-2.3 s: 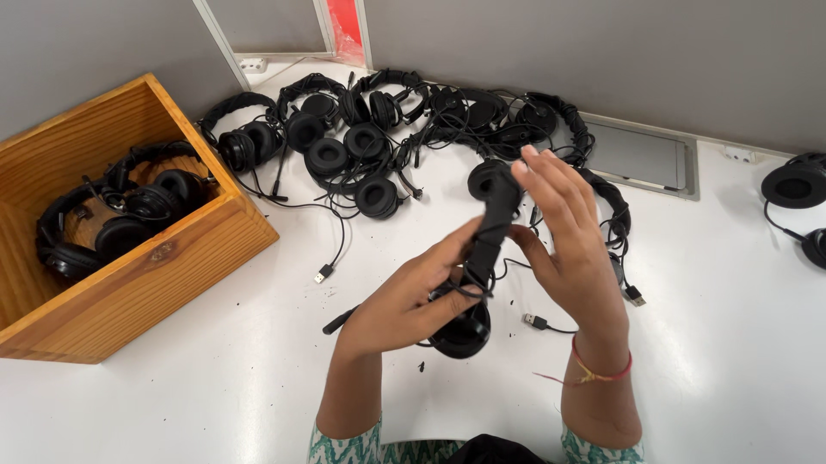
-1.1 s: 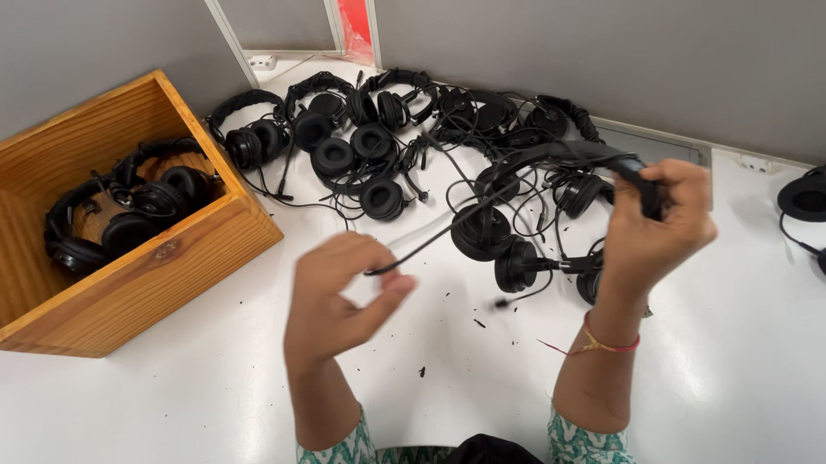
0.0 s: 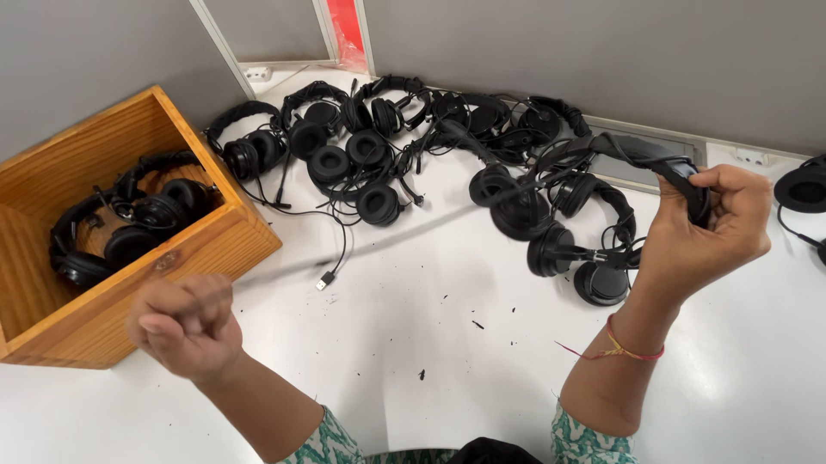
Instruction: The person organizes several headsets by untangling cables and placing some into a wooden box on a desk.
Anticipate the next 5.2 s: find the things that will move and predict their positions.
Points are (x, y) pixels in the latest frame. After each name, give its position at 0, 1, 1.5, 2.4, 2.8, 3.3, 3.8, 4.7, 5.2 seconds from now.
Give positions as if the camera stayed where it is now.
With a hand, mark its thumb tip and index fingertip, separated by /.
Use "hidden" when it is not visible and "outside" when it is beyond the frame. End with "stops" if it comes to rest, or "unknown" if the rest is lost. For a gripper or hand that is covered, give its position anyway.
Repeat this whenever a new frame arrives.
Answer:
black headset with microphone and USB cable: (587, 204) (537, 230) (522, 256) (539, 219) (554, 215) (598, 193) (553, 205) (472, 281) (439, 252)
left hand: (154, 324)/(187, 329) (485, 266)/(488, 230) (454, 244)/(454, 212) (330, 263)/(336, 278) (158, 314)/(213, 318) (121, 369)/(175, 365) (510, 314)/(522, 296) (452, 249)/(448, 251) (376, 224)/(393, 237)
right hand: (660, 161)/(697, 185) (596, 187)/(631, 201) (572, 213)/(605, 220) (615, 180)/(648, 192) (637, 175)/(675, 189) (652, 174)/(684, 190) (602, 177)/(636, 187) (542, 257)/(550, 211) (788, 239)/(760, 167)

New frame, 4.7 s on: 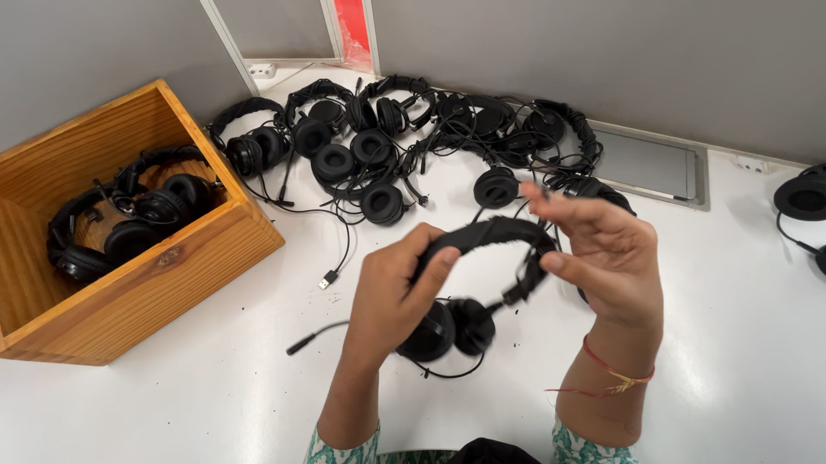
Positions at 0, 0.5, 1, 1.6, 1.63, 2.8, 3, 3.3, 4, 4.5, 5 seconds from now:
black headset with microphone and USB cable: (472, 281) (439, 253) (412, 242) (382, 221) (382, 221) (385, 228) (393, 231) (396, 232) (377, 229) (382, 227) (395, 237)
left hand: (452, 249)/(448, 252) (377, 225)/(394, 238) (320, 230)/(343, 243) (315, 235)/(334, 239) (315, 234)/(335, 237) (292, 241)/(322, 245) (303, 239)/(332, 244) (307, 239)/(335, 243) (273, 241)/(309, 245) (288, 236)/(320, 242) (297, 241)/(329, 246)
right hand: (541, 257)/(548, 212) (779, 239)/(751, 169) (706, 167)/(770, 130) (557, 236)/(556, 225) (554, 241)/(552, 228) (501, 251)/(502, 246) (480, 254)/(467, 235) (436, 278)/(431, 265) (508, 242)/(504, 234) (574, 254)/(562, 262) (482, 233)/(480, 214)

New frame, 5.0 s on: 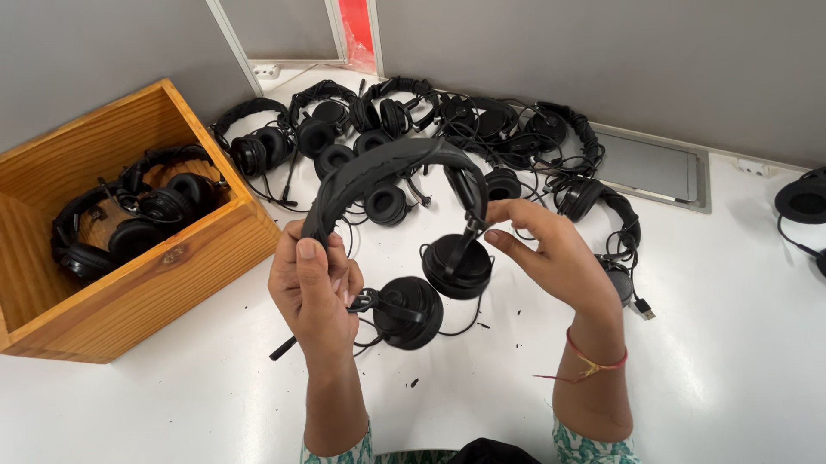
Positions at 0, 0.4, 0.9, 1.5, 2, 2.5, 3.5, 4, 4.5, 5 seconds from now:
black headset with microphone and USB cable: (403, 237) (396, 232) (416, 237) (421, 234) (444, 257) (456, 266) (427, 236) (452, 256) (494, 300) (454, 301)
left hand: (305, 239)/(336, 245) (319, 235)/(341, 238) (340, 241)/(363, 239) (352, 243)/(372, 244) (353, 243)/(379, 251) (361, 241)/(388, 252) (365, 236)/(379, 240) (393, 243)/(400, 251) (419, 257)/(428, 269) (461, 273)/(456, 273)
right hand: (487, 234)/(486, 215) (537, 222)/(537, 217) (436, 278)/(428, 258) (428, 282)/(425, 265) (555, 196)/(547, 189) (549, 206)/(526, 215) (442, 270)/(457, 264) (585, 191)/(570, 193) (525, 290)/(480, 272) (601, 200)/(572, 213)

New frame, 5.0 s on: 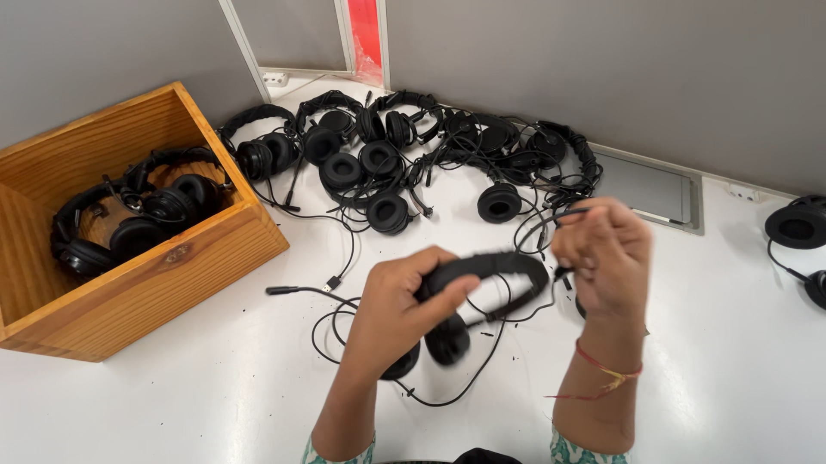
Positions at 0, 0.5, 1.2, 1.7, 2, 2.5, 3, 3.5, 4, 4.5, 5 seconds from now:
black headset with microphone and USB cable: (458, 307) (423, 248) (481, 284) (531, 245) (538, 241) (546, 265) (564, 270) (613, 240) (574, 227) (536, 232) (527, 256)
left hand: (466, 280)/(459, 280) (374, 230)/(382, 239) (458, 261)/(456, 267) (452, 242)/(421, 195) (470, 243)/(454, 217) (380, 190)/(405, 191) (476, 190)/(463, 119) (467, 196)/(464, 189) (510, 238)/(505, 228) (488, 210)/(481, 224) (463, 207)/(471, 228)
right hand: (599, 212)/(571, 224) (500, 363)/(483, 351) (539, 234)/(535, 206) (619, 218)/(608, 192) (626, 214)/(623, 188) (591, 228)/(603, 205) (623, 249)/(628, 240) (711, 208)/(704, 193) (675, 170)/(656, 158) (619, 175)/(639, 157) (609, 197)/(602, 194)

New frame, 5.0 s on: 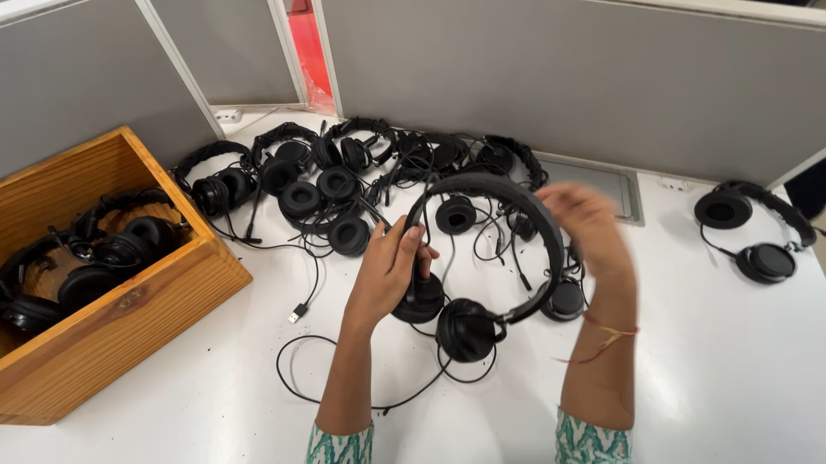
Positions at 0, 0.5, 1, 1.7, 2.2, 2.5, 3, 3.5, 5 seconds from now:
black headset with microphone and USB cable: (480, 264) (462, 259) (409, 207) (394, 193) (408, 186) (409, 187) (416, 189) (444, 206) (413, 196)
left hand: (415, 225)/(426, 244) (406, 224)/(407, 242) (345, 204)/(363, 213) (350, 203)/(363, 212) (350, 200)/(368, 211) (348, 200)/(367, 208) (352, 213)/(368, 218) (377, 221)/(391, 223) (374, 203)/(387, 201)
right hand: (548, 200)/(542, 198) (489, 220)/(485, 224) (529, 311)/(521, 304) (458, 286)/(443, 246) (429, 281)/(428, 201) (430, 276)/(424, 206) (426, 287)/(420, 206) (429, 290)/(411, 253) (428, 303)/(426, 287)

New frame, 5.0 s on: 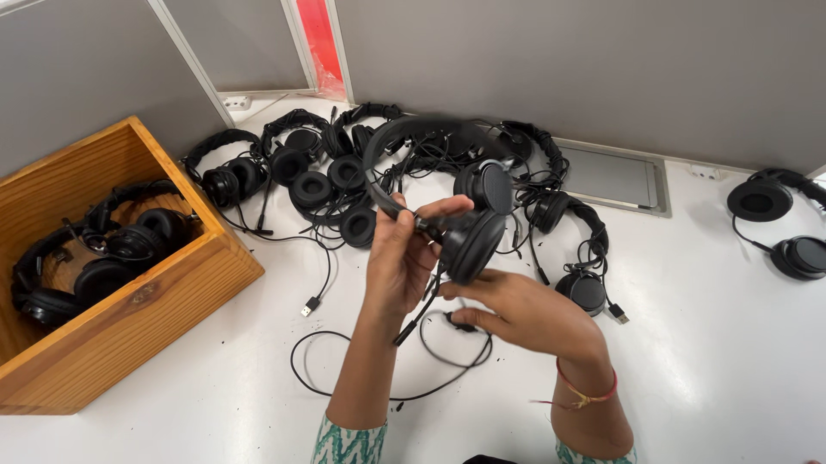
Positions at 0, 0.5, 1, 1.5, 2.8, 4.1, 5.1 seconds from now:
black headset with microphone and USB cable: (441, 200) (434, 216) (418, 215) (388, 216) (390, 216) (506, 295) (480, 248)
left hand: (399, 207)/(412, 204) (444, 218)/(427, 188) (431, 212)/(406, 194) (412, 210)/(385, 208) (368, 227)/(369, 197) (480, 308)/(490, 273) (435, 237)/(448, 191)
right hand: (452, 316)/(449, 297) (473, 305)/(473, 280) (475, 302)/(503, 297) (457, 305)/(463, 298) (510, 274)/(502, 265) (527, 239)/(524, 231) (542, 239)/(533, 230)

